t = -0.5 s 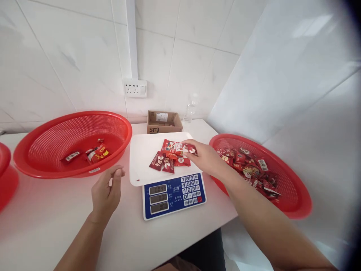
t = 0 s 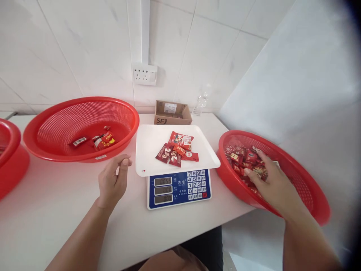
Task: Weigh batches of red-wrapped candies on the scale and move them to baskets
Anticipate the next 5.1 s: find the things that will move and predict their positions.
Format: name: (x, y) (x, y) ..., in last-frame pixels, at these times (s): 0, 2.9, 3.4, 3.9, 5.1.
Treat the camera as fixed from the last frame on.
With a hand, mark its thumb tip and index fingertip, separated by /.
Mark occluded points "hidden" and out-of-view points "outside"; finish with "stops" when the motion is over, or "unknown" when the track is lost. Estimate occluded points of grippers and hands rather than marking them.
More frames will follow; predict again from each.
left hand: (125, 161)/(128, 157) (110, 149)/(109, 144) (169, 160)/(171, 152) (181, 166)/(187, 153) (172, 160)/(174, 150)

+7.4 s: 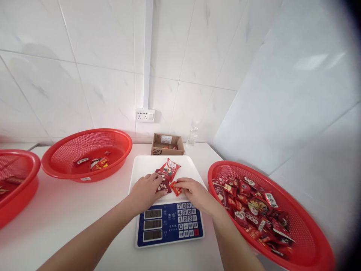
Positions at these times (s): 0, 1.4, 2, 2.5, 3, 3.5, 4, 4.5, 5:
left hand: (167, 189)/(165, 182) (162, 186)/(164, 180) (162, 191)/(165, 181) (168, 195)/(171, 179) (169, 196)/(171, 179) (171, 195)/(173, 182) (170, 194)/(170, 175) (170, 196)/(171, 180) (172, 186)/(171, 172)
right hand: (184, 188)/(171, 186) (171, 173)/(169, 167) (179, 188)/(173, 178) (181, 187)/(176, 181) (178, 187)/(172, 182) (178, 186)/(174, 182) (175, 188)/(171, 184) (179, 187)/(173, 183) (173, 184)/(171, 170)

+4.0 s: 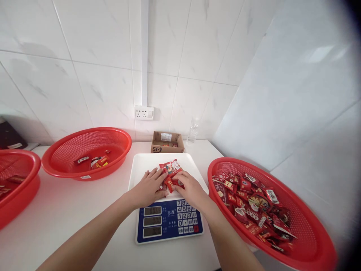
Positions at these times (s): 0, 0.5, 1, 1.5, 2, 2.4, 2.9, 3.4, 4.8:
left hand: (169, 192)/(169, 173) (169, 193)/(171, 178) (171, 184)/(171, 170) (171, 182)/(172, 174) (169, 184)/(170, 171) (169, 181)/(171, 174) (166, 180)/(170, 169) (136, 192)/(141, 176) unknown
right hand: (174, 185)/(170, 182) (178, 185)/(172, 180) (172, 181)/(170, 168) (173, 180)/(169, 171) (174, 183)/(173, 171) (175, 182)/(172, 171) (167, 183)/(168, 167) (156, 181)/(155, 172) unknown

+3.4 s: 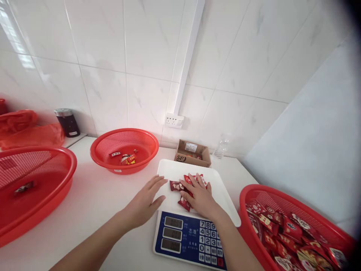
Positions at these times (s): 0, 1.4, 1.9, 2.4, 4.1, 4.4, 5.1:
red plastic basket: (125, 151) (125, 151) (125, 151) (122, 157) (102, 149) (102, 149) (102, 178)

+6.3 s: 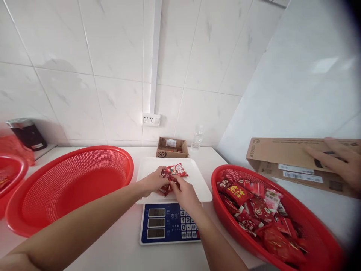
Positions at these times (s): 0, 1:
left hand: (171, 182)/(170, 172) (121, 177)/(120, 165)
right hand: (172, 181)/(169, 175) (182, 178)/(172, 168)

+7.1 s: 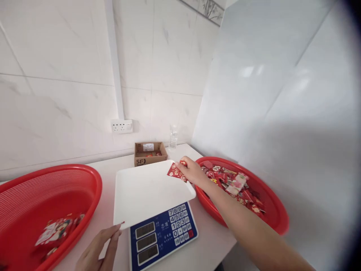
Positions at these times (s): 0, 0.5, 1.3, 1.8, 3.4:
square red candy packet: (177, 172) (142, 186) (138, 195) (143, 215) (136, 196)
small orange-red candy: (183, 163) (145, 182) stops
right hand: (176, 163)/(181, 167) (153, 169)/(157, 173) (141, 191)/(136, 190) (145, 204)/(140, 207) (159, 180)/(156, 181)

